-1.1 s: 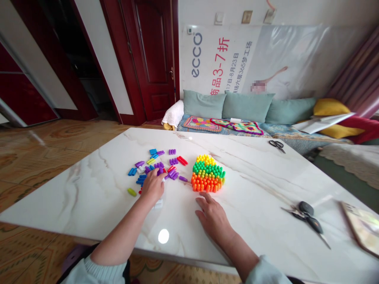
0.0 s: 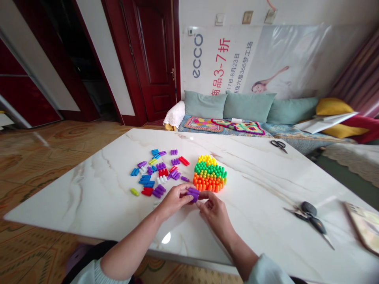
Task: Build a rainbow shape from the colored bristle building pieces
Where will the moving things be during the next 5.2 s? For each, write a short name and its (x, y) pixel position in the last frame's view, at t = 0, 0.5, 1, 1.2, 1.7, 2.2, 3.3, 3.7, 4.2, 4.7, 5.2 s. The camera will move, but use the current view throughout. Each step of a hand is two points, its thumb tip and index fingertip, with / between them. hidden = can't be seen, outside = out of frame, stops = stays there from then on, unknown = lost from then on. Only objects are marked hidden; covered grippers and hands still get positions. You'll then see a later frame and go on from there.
purple building piece: (159, 191) (159, 191) (159, 191) (159, 191) (159, 191) (160, 193) (195, 199) (204, 197) (207, 194) stops
left hand: (195, 197)/(197, 187) (195, 200)/(198, 189) (190, 201)/(198, 189) (191, 197)/(193, 194) (194, 205)/(200, 203) (151, 198)/(165, 192) (192, 201)/(195, 196) (194, 203)/(198, 195) (195, 206)/(203, 207) (185, 194)/(193, 193) (177, 184)/(182, 177)
right hand: (198, 202)/(199, 199) (200, 199)/(202, 199) (202, 203)/(198, 199) (205, 198)/(203, 195) (204, 206)/(197, 200) (202, 208)/(196, 202) (198, 207)/(197, 194) (206, 202)/(201, 197) (211, 200)/(211, 204) (209, 205)/(207, 201) (209, 206)/(206, 205)

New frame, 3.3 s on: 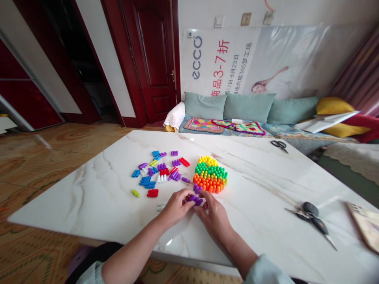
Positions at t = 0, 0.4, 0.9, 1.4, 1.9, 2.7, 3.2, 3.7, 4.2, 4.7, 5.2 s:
purple building piece: (196, 200) (205, 198) (208, 195) (206, 192) stops
purple building piece cluster: (176, 176) (176, 176) (176, 176) (176, 176) (178, 179) (172, 178) (196, 194) (202, 196) (201, 195) (219, 194) (216, 193)
single purple peg: hidden hidden hidden hidden hidden hidden (182, 204) (186, 209) (183, 203) (180, 198) (178, 194)
left hand: (193, 201)/(196, 197) (195, 204)/(199, 196) (196, 207)/(204, 208) (186, 195)/(194, 194) (178, 185)/(182, 178) (172, 174)/(173, 172) (193, 192)/(198, 193) (198, 201)/(201, 199) (200, 203)/(200, 200) (191, 191)/(190, 188) (183, 182)/(185, 181)
right hand: (199, 208)/(198, 195) (207, 203)/(202, 198) (212, 201)/(212, 205) (210, 206)/(208, 201) (210, 207)/(207, 206) (209, 207)/(207, 206) (200, 202)/(200, 195) (205, 197)/(206, 199) (208, 197)/(207, 194) (230, 197)/(224, 190) (221, 201)/(219, 203)

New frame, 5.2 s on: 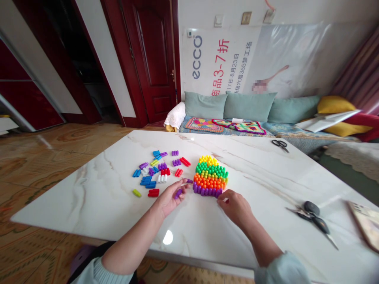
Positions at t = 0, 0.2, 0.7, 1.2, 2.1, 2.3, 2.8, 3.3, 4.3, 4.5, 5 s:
purple three-peg piece: (175, 153) (175, 153) (175, 153) (175, 153) (177, 154) (178, 158) (178, 160) (178, 160) (183, 162) (183, 165) (181, 161)
purple three-peg piece: (176, 163) (176, 163) (176, 163) (176, 163) (176, 163) (181, 165) (182, 168) stops
single purple peg: (178, 193) (179, 190) (171, 183) (179, 179) stops
left hand: (183, 182)/(186, 181) (180, 186)/(183, 178) (174, 185)/(180, 176) (167, 173)/(162, 165) (179, 155)/(179, 154) (176, 151)/(175, 157) (152, 155)/(152, 162) (162, 149)/(162, 152) (180, 163)/(187, 159) (180, 164)/(185, 160) (178, 162)/(184, 159)
right hand: (222, 201)/(219, 203) (219, 202)/(220, 208) (212, 203)/(213, 208) (208, 206)/(208, 210) stops

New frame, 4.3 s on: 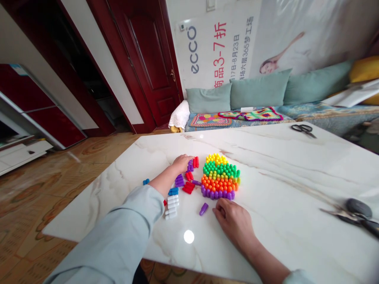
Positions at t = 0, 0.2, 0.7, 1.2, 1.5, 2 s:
purple three-peg piece: (190, 163) (190, 166) (187, 163) (208, 214) (211, 220) (240, 205)
left hand: (186, 165)/(194, 160) (186, 166)/(192, 161) (183, 164)/(190, 161) (207, 210)/(204, 203) (211, 214)/(208, 207) (205, 206)/(204, 200)
right hand: (219, 209)/(221, 214) (219, 209)/(220, 213) (219, 208)/(220, 212) (216, 220)/(212, 209) (211, 228)/(210, 213) (246, 206)/(241, 201)

